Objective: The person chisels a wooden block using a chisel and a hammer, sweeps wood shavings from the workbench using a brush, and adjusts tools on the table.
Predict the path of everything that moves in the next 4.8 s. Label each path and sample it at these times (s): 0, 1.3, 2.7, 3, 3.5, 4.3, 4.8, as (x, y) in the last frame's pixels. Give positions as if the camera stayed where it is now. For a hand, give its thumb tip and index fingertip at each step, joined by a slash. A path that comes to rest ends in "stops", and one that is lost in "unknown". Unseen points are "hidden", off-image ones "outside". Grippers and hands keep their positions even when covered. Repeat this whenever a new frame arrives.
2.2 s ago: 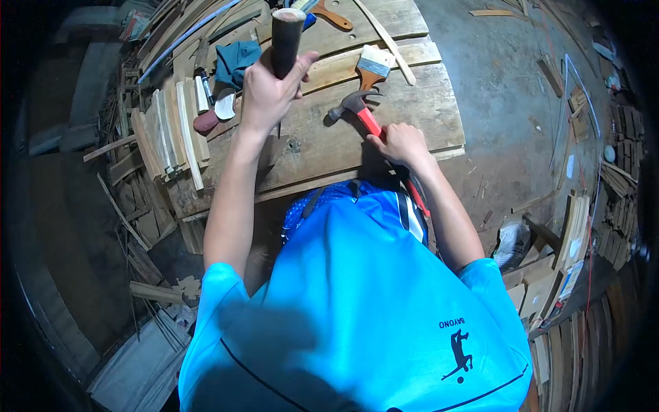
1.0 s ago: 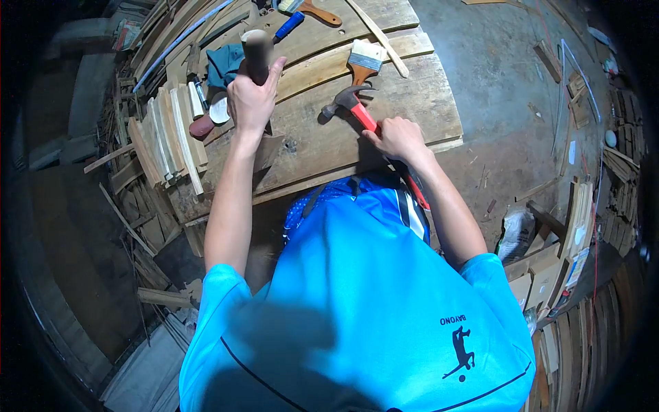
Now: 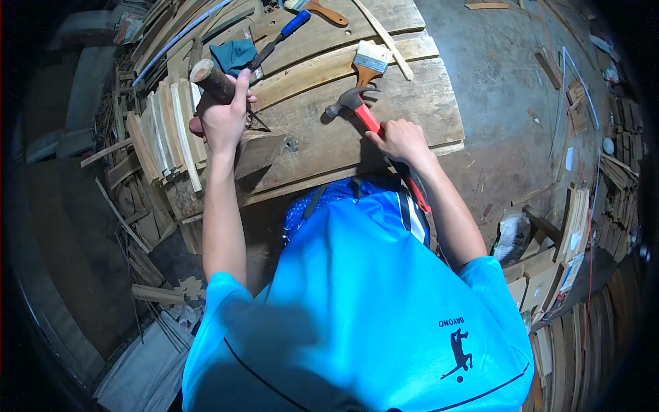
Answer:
wooden-handled chisel: (232, 98) (234, 84) (232, 111) (232, 111) (229, 105) (240, 108) (172, 126)
red-handled claw hammer: (374, 127) (372, 124) (374, 112) (355, 104) (326, 96) (271, 96) (317, 76)
left hand: (246, 74)/(245, 86) (262, 63)/(244, 82) (259, 86)/(250, 96) (258, 89)/(249, 95) (248, 83)/(247, 88) (260, 90)/(259, 91) (174, 90)/(173, 107)
right hand: (368, 135)/(388, 139) (369, 135)/(385, 137) (371, 132)/(379, 123) (345, 129)/(360, 106) (317, 129)/(333, 101) (281, 118)/(294, 101) (312, 104)/(324, 87)

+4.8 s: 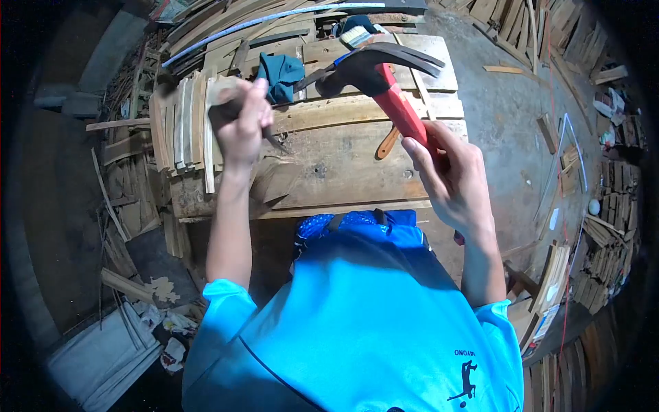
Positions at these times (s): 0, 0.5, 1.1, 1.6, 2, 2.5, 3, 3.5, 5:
wooden-handled chisel: (247, 118) (280, 112) (279, 122) (279, 117) (287, 120) (288, 123) (285, 125) (282, 124) (268, 136)
red-handled claw hammer: (412, 126) (408, 126) (375, 93) (384, 103) (360, 98) (347, 108) (341, 106) (334, 109) (386, 129)
left hand: (261, 84)/(254, 100) (302, 91)/(294, 102) (294, 99)/(288, 105) (299, 97)/(291, 111) (306, 102)/(303, 108) (306, 108)/(301, 117) (301, 112)/(295, 119) (299, 111)/(296, 125) (287, 127)/(278, 115)
right hand: (406, 147)/(410, 134) (406, 145)/(411, 136) (371, 111)/(385, 105) (377, 120)/(394, 120) (355, 112)/(377, 113) (349, 118)/(370, 122) (348, 122)/(368, 120) (339, 119)/(359, 116) (381, 142)/(396, 144)

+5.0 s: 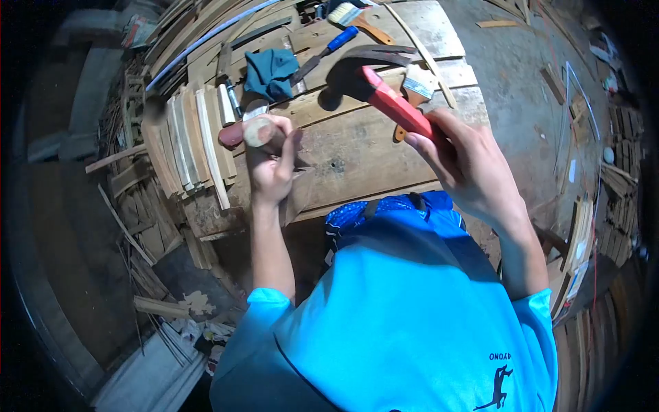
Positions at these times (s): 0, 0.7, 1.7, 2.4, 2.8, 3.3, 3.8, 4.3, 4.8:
wooden-handled chisel: (276, 147) (268, 140) (270, 136) (275, 142) (273, 145) (268, 154) (262, 179) (258, 178) (256, 178)
red-handled claw hammer: (414, 122) (418, 118) (333, 35) (281, 69) (310, 112) (311, 131) (384, 125) (283, 154) (268, 177)
left hand: (295, 133)/(281, 121) (284, 128)/(265, 94) (284, 112)/(285, 134) (289, 125)/(289, 137) (291, 124)/(291, 141) (283, 133)/(291, 140) (270, 158)/(275, 163) (263, 157)/(263, 160) (267, 159)/(262, 158)
right hand: (412, 139)/(427, 136) (413, 137)/(428, 134) (331, 65)/(367, 62) (282, 91)/(317, 65) (319, 130)/(352, 109) (346, 149)/(356, 122) (383, 148)/(417, 139) (296, 172)/(314, 141) (272, 196)/(292, 157)

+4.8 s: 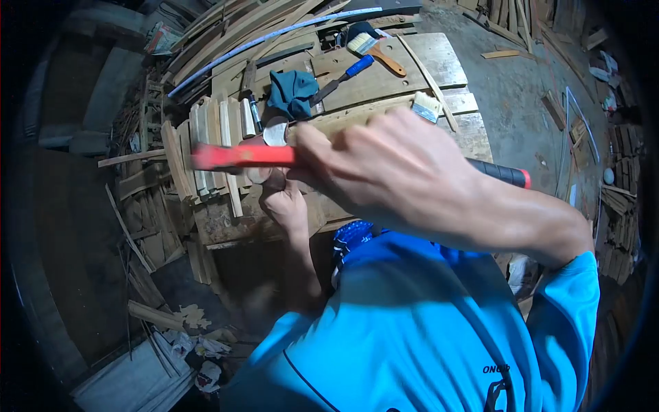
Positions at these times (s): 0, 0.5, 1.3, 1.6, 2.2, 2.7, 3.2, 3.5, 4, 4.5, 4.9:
wooden-handled chisel: (277, 181) (278, 180) (221, 194) (240, 199) (272, 204) (295, 213) (269, 219) (257, 218) (286, 209) (299, 220) (279, 210)
red-handled claw hammer: (309, 157) (306, 153) (413, 137) (420, 170) (423, 169) (445, 182) (446, 211) (453, 213) (448, 215) (437, 220) (406, 235)
wooden block: (315, 216) (315, 216) (315, 216) (315, 216) (304, 181) (335, 182) stops
left hand: (289, 165)/(284, 164) (289, 163)/(285, 169) (211, 181)/(217, 180) (254, 187)/(253, 200) (289, 206)/(279, 192) (315, 216)/(308, 194) (286, 207)/(287, 205) (237, 207)/(251, 218) (271, 208)/(275, 192) (301, 226)/(299, 231) (281, 229)/(275, 214)
right hand: (310, 172)/(329, 143) (334, 174)/(342, 149) (405, 146)/(420, 151) (419, 179)/(432, 185) (420, 175)/(432, 172) (440, 190)/(451, 190) (442, 221)/(448, 214) (445, 221)/(454, 219) (442, 225)/(452, 223) (429, 228)/(441, 226) (395, 241)/(407, 242)

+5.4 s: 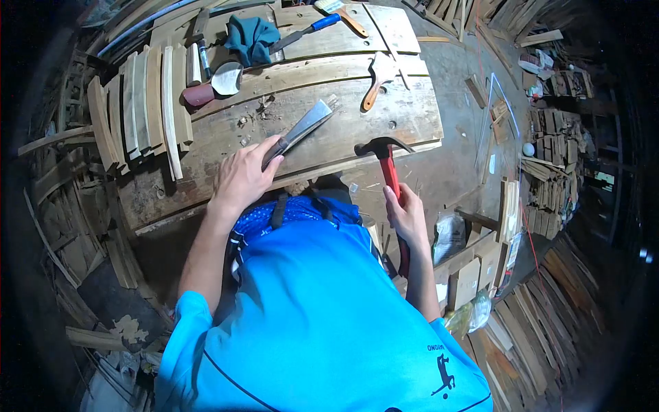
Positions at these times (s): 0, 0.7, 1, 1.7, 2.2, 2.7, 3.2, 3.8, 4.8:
wooden-handled chisel: (279, 147) (284, 163) (290, 151) (336, 114) (352, 99) (351, 88) (316, 94) (347, 82) (360, 82)
red-handled claw hammer: (393, 185) (389, 187) (374, 206) (391, 225) (414, 220) (436, 182) (441, 176) (459, 168) (461, 171)
wooden block: (317, 121) (317, 121) (317, 121) (317, 121) (317, 121) (317, 121) (317, 121) (364, 66) (376, 63)
left hand: (280, 158)/(276, 138) (291, 166)/(284, 171) (300, 143)/(291, 164) (349, 99)/(342, 120) (365, 77)/(366, 108) (362, 69)/(362, 84) (339, 91)/(325, 99) (369, 95)/(343, 85) (380, 92)/(350, 78)
right hand: (386, 189)/(388, 193) (383, 193)/(388, 188) (367, 213)/(375, 207) (380, 236)/(391, 216) (410, 231)/(420, 208) (432, 194)/(439, 175) (436, 184)/(440, 173) (456, 175)/(459, 165) (458, 178)/(460, 168)

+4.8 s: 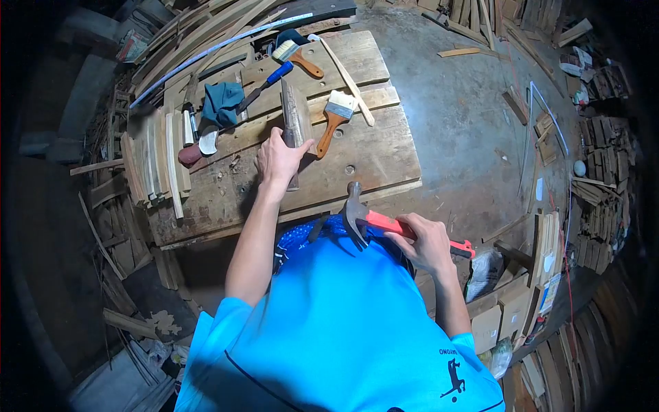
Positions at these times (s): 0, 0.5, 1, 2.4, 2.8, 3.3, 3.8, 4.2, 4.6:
wooden-handled chisel: (289, 137) (294, 133) (279, 165) (235, 133) (235, 140) (295, 145) (230, 152) (170, 187) (171, 151)
red-handled claw hammer: (397, 227) (400, 226) (395, 218) (386, 189) (386, 177) (388, 177) (389, 179) (387, 175) (389, 173)
wooden block: (298, 115) (302, 112) (296, 115) (296, 115) (296, 115) (295, 109) (249, 151) (234, 155) (234, 155)
left hand: (311, 143)/(281, 134) (316, 136)/(288, 134) (279, 149)/(291, 161) (248, 135)/(251, 143) (230, 123)/(230, 118) (307, 147)/(285, 140) (248, 157)/(227, 142) (189, 173)/(187, 169) (188, 127)/(191, 142)
right hand: (388, 236)/(399, 222) (389, 234)/(399, 221) (388, 227)/(399, 215) (379, 194)/(386, 189) (376, 175)/(379, 186) (374, 181)/(380, 184) (374, 179)/(381, 183) (379, 182)/(395, 181) (380, 180)/(394, 176)

